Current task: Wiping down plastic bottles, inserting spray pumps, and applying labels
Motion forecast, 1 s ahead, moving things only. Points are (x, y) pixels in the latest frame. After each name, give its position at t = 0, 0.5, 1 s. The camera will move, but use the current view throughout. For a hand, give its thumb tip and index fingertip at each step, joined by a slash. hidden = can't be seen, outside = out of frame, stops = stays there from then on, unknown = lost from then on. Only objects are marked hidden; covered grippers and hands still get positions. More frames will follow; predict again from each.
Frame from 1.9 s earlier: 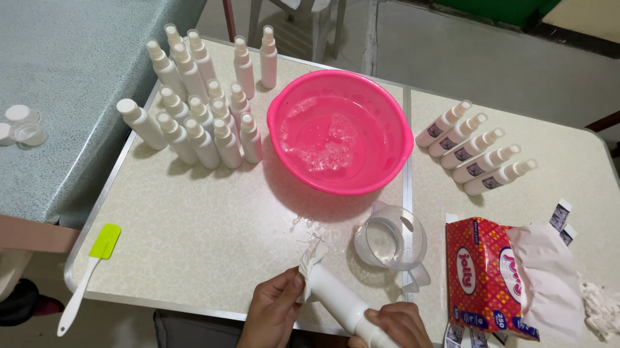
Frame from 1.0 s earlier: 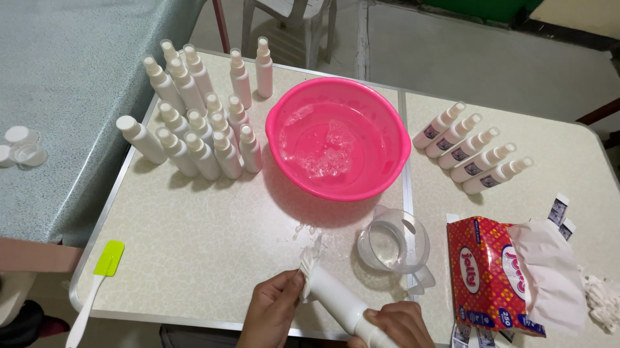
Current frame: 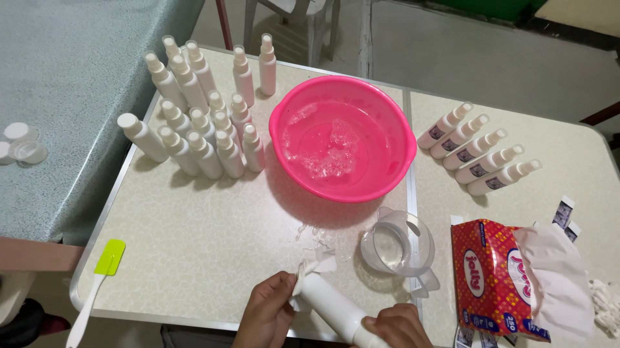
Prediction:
white plastic spray bottle: (337, 309) (333, 322) (332, 320)
left hand: (292, 277)/(297, 289) (300, 292)/(310, 281) (290, 292)/(294, 308)
right hand: (354, 345)/(365, 319) outside/(362, 331) outside/(362, 329)

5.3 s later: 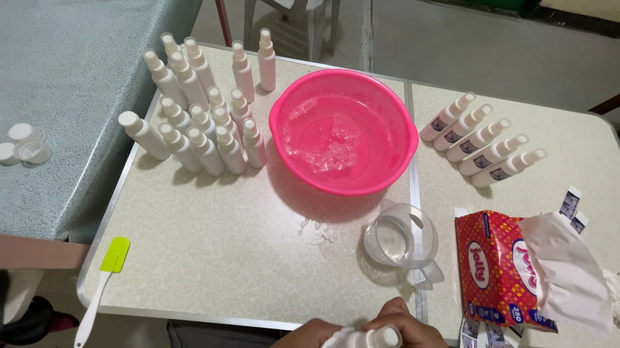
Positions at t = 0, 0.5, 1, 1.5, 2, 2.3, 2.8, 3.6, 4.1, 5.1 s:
white plastic spray bottle: (366, 340) (348, 345) (374, 343) (352, 342) (363, 332) (363, 328) (348, 332) (363, 319) (352, 286) (296, 287)
crumpled white tissue: (338, 339) (331, 335) (353, 344) (337, 330) (338, 326) (338, 330) (324, 328) (344, 323) (327, 308) (306, 303)
left hand: outside outside/(336, 335) (359, 347)/(366, 344) (354, 334)/(347, 324) (349, 338)/(340, 331) (331, 339)/(350, 318) (337, 334)/(338, 311) (363, 327)/(355, 295) (362, 338)/(359, 330) (300, 277)/(310, 265)
right hand: outside/(364, 327) (337, 340)/(332, 339) outside/(365, 327) (342, 344)/(340, 337) (371, 337)/(371, 317) (370, 325)/(377, 310) (344, 341)/(355, 317) (363, 321)/(375, 307) (366, 254)/(361, 246) (328, 299)/(325, 291)

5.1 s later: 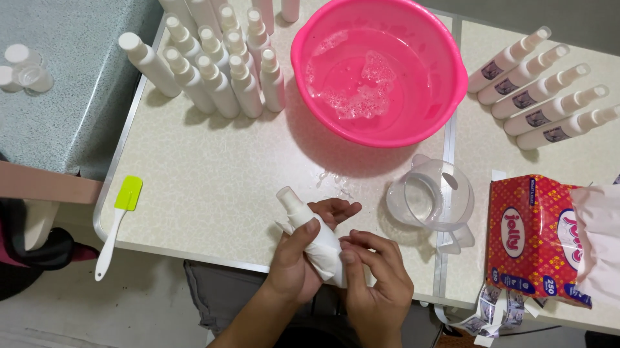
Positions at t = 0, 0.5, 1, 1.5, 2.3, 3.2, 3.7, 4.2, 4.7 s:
white plastic spray bottle: (314, 237) (342, 263) (340, 254) (328, 242) (315, 235) (384, 295) (385, 300) (384, 303) (380, 308)
crumpled white tissue: (324, 253) (346, 248) (352, 231) (340, 238) (339, 230) outside hidden hidden hidden
left hand: (319, 227)/(330, 216) (330, 270)/(353, 219) (313, 229)/(352, 212) (317, 218)/(346, 199) (331, 240)/(325, 205) (392, 287)/(399, 286) (400, 299)/(403, 294) (400, 306)/(403, 297) (398, 314)/(399, 300)
right hand: (347, 252)/(344, 243) (366, 255)/(367, 244) (358, 264)/(357, 228) (348, 281)/(352, 244) (334, 272)/(338, 240) (513, 338)/(509, 341) (479, 311)/(485, 315) (478, 308)/(480, 312) (481, 306)/(484, 310)

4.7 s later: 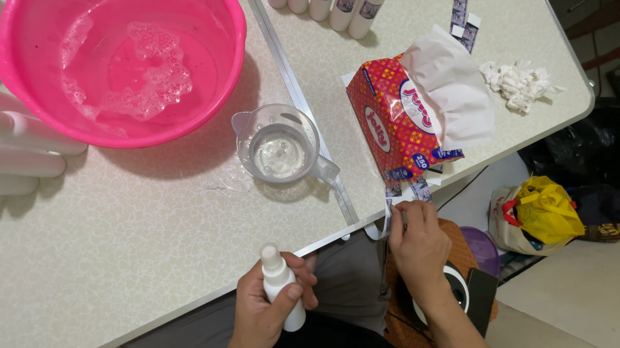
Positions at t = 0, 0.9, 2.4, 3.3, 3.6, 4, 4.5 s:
white plastic spray bottle: (283, 289) (238, 272) (224, 257) (209, 263) (200, 264) (211, 263) (197, 264)
crumpled white tissue: hidden (319, 301) (252, 270) (249, 284) (246, 288) (249, 278) (244, 289)
small purple picture label: (395, 213) (302, 264) (290, 212) (275, 232) (268, 237) (274, 221) (263, 233)
left hand: (299, 284)/(302, 267) (225, 270)/(221, 227) (217, 268)/(220, 224) (187, 281)/(211, 233) (183, 281)/(208, 236) (187, 280)/(214, 235) (175, 285)/(202, 237)
right hand: (395, 209)/(399, 210) (313, 260)/(327, 263) (256, 263)/(301, 211) (269, 272)/(280, 232) (258, 272)/(279, 231) (251, 266)/(282, 220) (247, 271)/(273, 228)

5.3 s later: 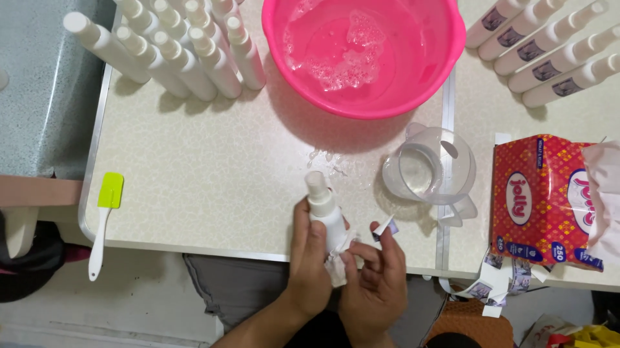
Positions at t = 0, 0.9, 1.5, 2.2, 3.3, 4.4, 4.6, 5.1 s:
white plastic spray bottle: (327, 220) (314, 221) (326, 221) (329, 225) (319, 225) stops
crumpled white tissue: (339, 261) (328, 283) (335, 260) (333, 263) (339, 283) (336, 279) stops
small purple picture label: (386, 228) (373, 238) (375, 231) (376, 227) (332, 240) (325, 238) stops
left hand: (319, 226)/(334, 204) (293, 207)/(323, 190) (311, 216)/(331, 204) (312, 219)/(334, 207) (316, 208)/(333, 202) (315, 215)/(335, 204) (313, 213)/(335, 200) (305, 212)/(332, 197)
right hand: (346, 250)/(391, 231) (340, 260)/(376, 237) (342, 256)/(374, 236) (343, 254)/(378, 233) (355, 274)/(333, 247) (347, 273)/(325, 244) stops

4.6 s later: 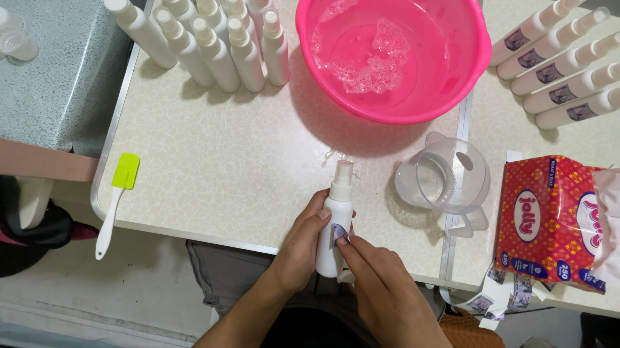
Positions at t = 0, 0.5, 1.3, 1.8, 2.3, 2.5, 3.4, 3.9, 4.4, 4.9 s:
crumpled white tissue: (346, 276) (346, 275) (346, 275) (347, 275) (347, 273) (347, 273) (355, 276) (356, 279) (355, 281) (356, 285)
small purple picture label: (339, 235) (340, 233) (340, 232) (341, 231) (341, 230) (342, 230) (347, 234) (350, 236) stops
left hand: (329, 211)/(350, 199) (321, 208)/(348, 197) (322, 210)/(348, 196) (323, 209)/(348, 197) (341, 228)/(352, 197) (338, 227)/(350, 192) (343, 232)/(354, 185) stops
right hand: (357, 274)/(340, 241) (356, 274)/(341, 238) (355, 273)/(341, 238) (355, 275)/(342, 237) (354, 272)/(342, 234) (352, 271)/(344, 234) (359, 274)/(352, 240) (369, 273)/(355, 240) stops

